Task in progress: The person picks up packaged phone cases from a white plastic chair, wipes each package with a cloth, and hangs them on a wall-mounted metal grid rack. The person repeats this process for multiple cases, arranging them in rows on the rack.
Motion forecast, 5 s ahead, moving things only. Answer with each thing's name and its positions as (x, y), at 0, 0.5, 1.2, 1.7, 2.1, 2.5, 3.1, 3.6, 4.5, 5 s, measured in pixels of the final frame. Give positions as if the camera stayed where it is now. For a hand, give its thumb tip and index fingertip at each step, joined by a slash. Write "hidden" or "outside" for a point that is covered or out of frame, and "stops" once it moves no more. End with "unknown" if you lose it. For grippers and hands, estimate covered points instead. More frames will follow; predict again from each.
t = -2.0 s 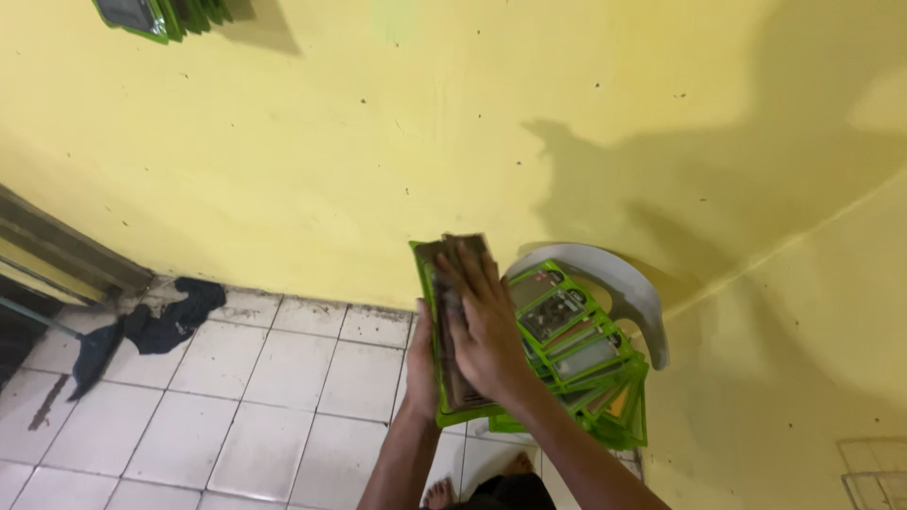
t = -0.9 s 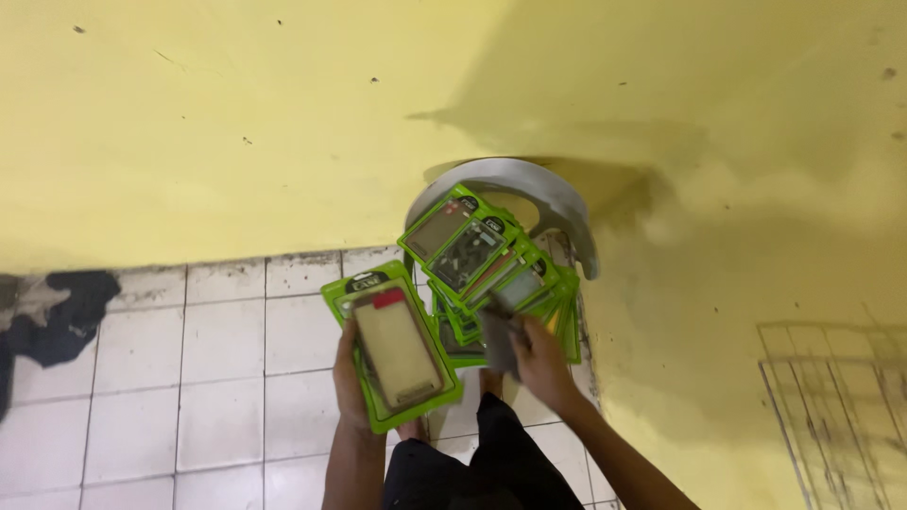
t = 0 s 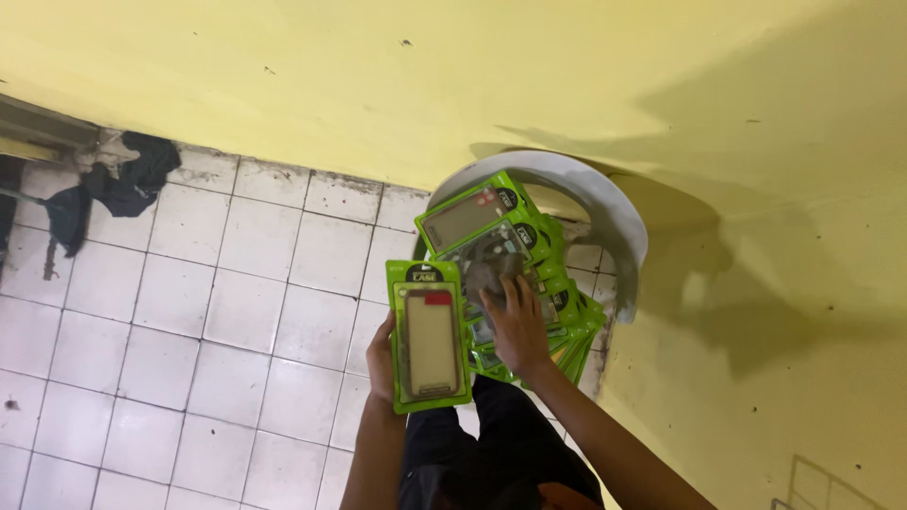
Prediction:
green package with clear phone case and red sticker: (428, 336) (396, 356) (129, 408) outside outside outside outside outside hidden hidden
brown wiping cloth: (496, 276) (519, 288) stops
left hand: (392, 315)/(423, 300) (353, 346)/(384, 331) (79, 434)/(102, 432) outside outside outside outside outside (211, 294)/(222, 300) (416, 292)/(420, 294)
right hand: (499, 326)/(483, 291) (447, 340)/(454, 312) (145, 386)/(172, 393) outside outside outside outside outside (272, 433)/(253, 425) (485, 385)/(481, 379)

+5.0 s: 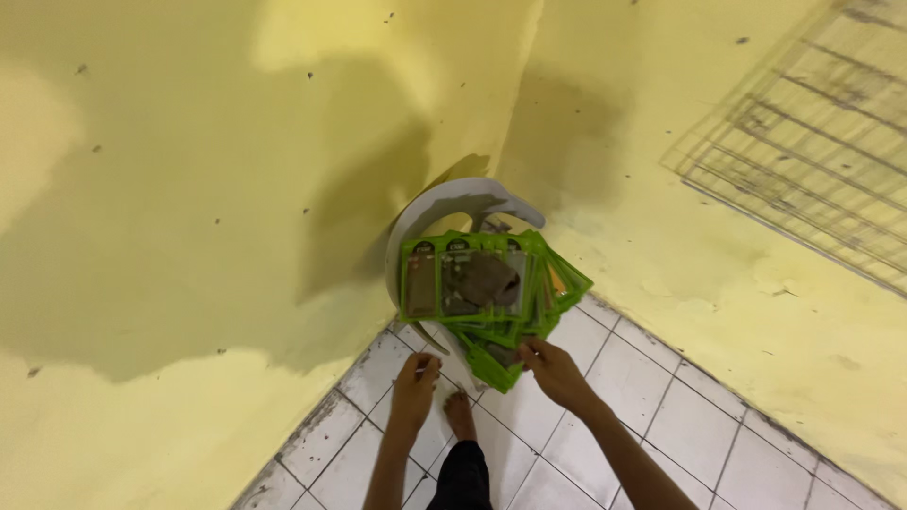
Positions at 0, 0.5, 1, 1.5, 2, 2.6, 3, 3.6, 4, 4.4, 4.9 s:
green package with camouflage phone case: (458, 279) (458, 279) (458, 279) (455, 287) (455, 291) (479, 299) (467, 274) (472, 244) (457, 232) (472, 258) (449, 264)
brown wiping cloth: (488, 279) (479, 296) (488, 304) (541, 276) (553, 276) (488, 232) (445, 220) (471, 236) (591, 203) (507, 245) (412, 211)
left hand: (433, 361)/(437, 361) (457, 299)/(442, 279) (456, 289)/(438, 278) (478, 293)/(439, 278) (469, 303)/(447, 276) (464, 276)/(474, 259) (402, 253)/(427, 222) (410, 215)/(445, 208) (436, 201)/(440, 193) (434, 239)/(442, 221) (391, 234)/(416, 204)
right hand: (527, 347)/(523, 352) (483, 296)/(492, 262) (498, 283)/(500, 270) (567, 239)/(552, 248) (568, 260)/(557, 257) (474, 266)/(478, 193) (452, 283)/(433, 225) (483, 312)/(449, 246) (592, 218)/(575, 221) (511, 284)/(516, 256) (447, 278)/(406, 222)

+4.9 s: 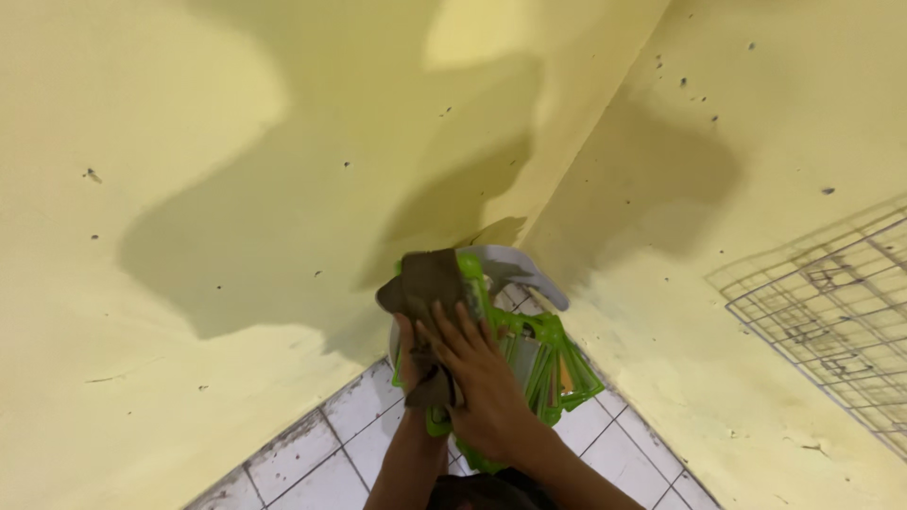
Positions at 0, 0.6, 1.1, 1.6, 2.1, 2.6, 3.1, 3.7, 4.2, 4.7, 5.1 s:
green package with camouflage phone case: (453, 343) (408, 352) (434, 393) (428, 433) outside outside hidden hidden hidden hidden hidden
brown wiping cloth: (428, 312) (520, 337) (477, 343) (486, 347) (483, 311) stops
left hand: (399, 314)/(434, 284) (384, 343)/(404, 332) (411, 387)/(433, 375) (402, 432)/(425, 412) outside outside outside unknown
right hand: (448, 389)/(418, 317) (529, 348)/(529, 348) (497, 372)/(480, 331) (506, 388)/(483, 339) (389, 478)/(391, 496) outside outside outside outside outside outside

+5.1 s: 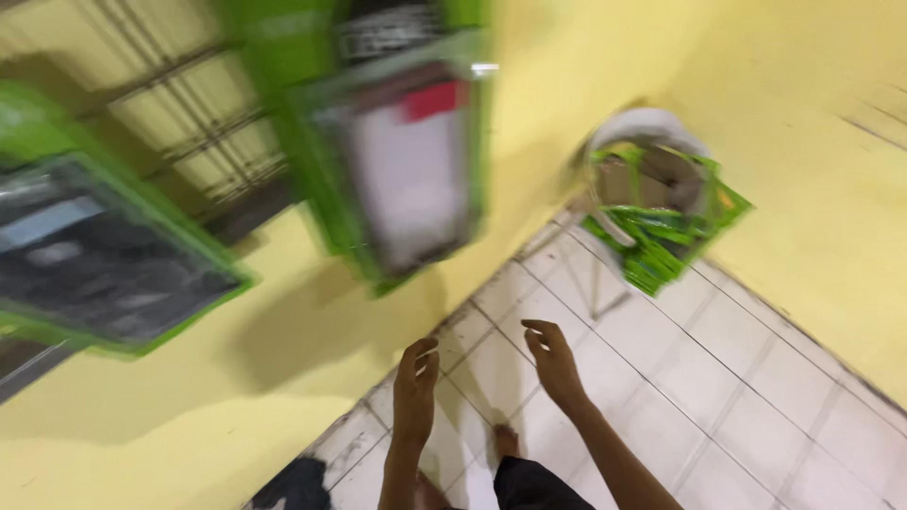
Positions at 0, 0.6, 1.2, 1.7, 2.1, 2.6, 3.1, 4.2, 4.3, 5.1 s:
green package with red-edged dark phone case: (695, 206) (695, 206) (695, 206) (695, 206) (695, 206) (695, 206) (693, 193) (781, 191) (788, 184) (737, 192)
brown wiping cloth: (673, 180) (673, 180) (673, 180) (673, 180) (700, 198) (732, 203) (831, 145) (844, 97) (828, 104) (830, 217)
left hand: (434, 355)/(432, 340) (720, 292)/(714, 286) (750, 188)/(740, 188) (723, 192)/(713, 196) (727, 198)/(715, 199) (737, 200)/(725, 202) (728, 205)/(705, 186) (820, 177)/(774, 165) (838, 166)/(791, 153) (780, 169)/(763, 157)
right hand: (530, 334)/(526, 322) (862, 342)/(836, 335) (799, 194)/(802, 183) (754, 186)/(756, 174) (745, 183)/(738, 167) (768, 163)/(761, 165) (868, 101)/(840, 116) (891, 109)/(880, 87) (893, 116)/(889, 88) (875, 233)/(834, 215)

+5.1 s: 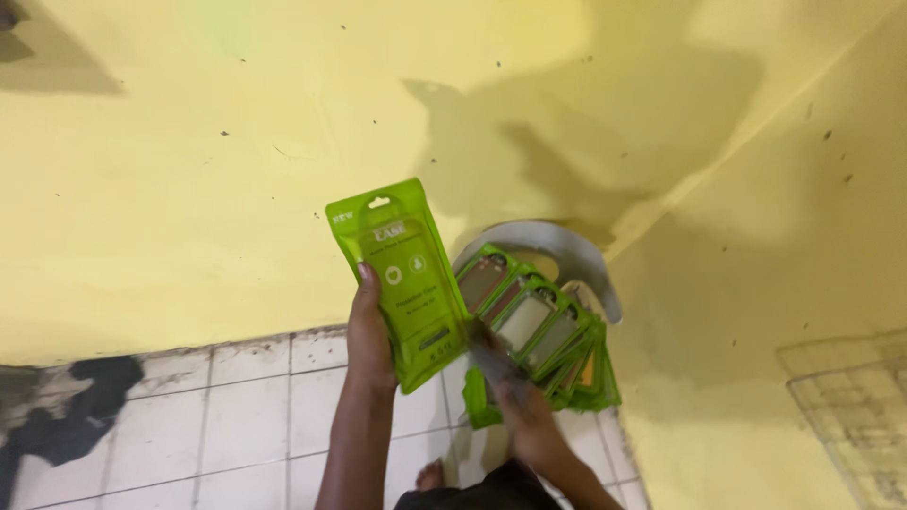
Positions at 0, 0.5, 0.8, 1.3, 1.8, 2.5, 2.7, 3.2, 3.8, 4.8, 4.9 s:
green package with red-edged dark phone case: (401, 283) (460, 349) (438, 344) (427, 324) (451, 304) (490, 328) (484, 339) (484, 352) (337, 431) outside outside
brown wiping cloth: (495, 361) (492, 316) (546, 249) (434, 328) (525, 375) (535, 269) (530, 311) (542, 306) (509, 321) stops
left hand: (366, 268)/(406, 256) (412, 326)/(465, 310) (384, 320)/(447, 288) (382, 297)/(419, 266) (412, 281)/(436, 269) (458, 305)/(485, 298) (450, 317)/(476, 310) (448, 333)/(473, 326) (293, 422)/(317, 402) outside outside
right hand: (497, 396)/(489, 360) (499, 356)/(494, 319) (518, 302)/(512, 272) (421, 404)/(410, 338) (551, 355)/(538, 364) (547, 295)/(537, 263) (545, 341)/(520, 317) (536, 353)/(530, 314) (355, 392)/(351, 390) outside outside

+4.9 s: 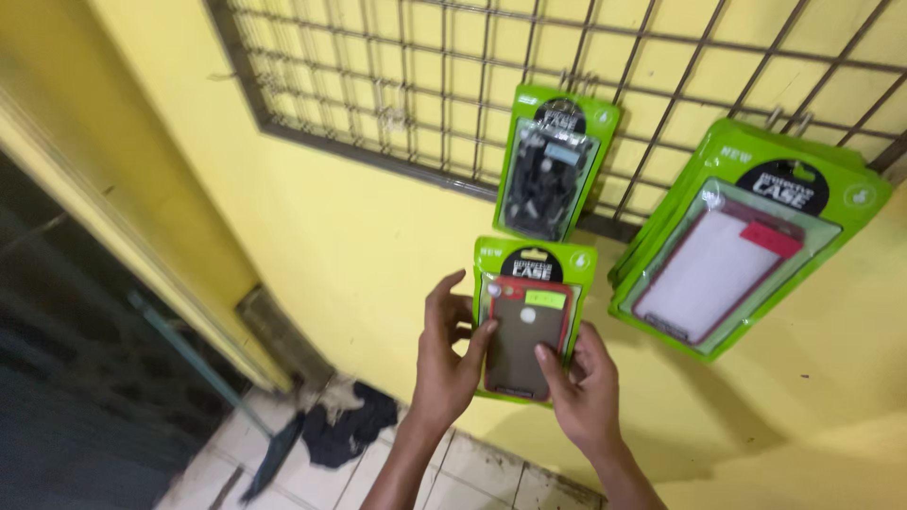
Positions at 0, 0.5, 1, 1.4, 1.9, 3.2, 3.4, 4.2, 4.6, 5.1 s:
green package with red-edged dark phone case: (527, 322) (581, 197) (590, 185) (597, 183) (608, 180) hidden hidden hidden hidden hidden
left hand: (491, 326)/(463, 278) (548, 190)/(547, 139) (557, 175)/(561, 130) (557, 191)/(555, 143) (552, 218)/(546, 183) outside outside outside outside outside
right hand: (541, 349)/(547, 325) (594, 229)/(617, 208) (599, 217)/(619, 205) (604, 217)/(611, 213) (597, 245)/(604, 246) outside outside outside outside outside

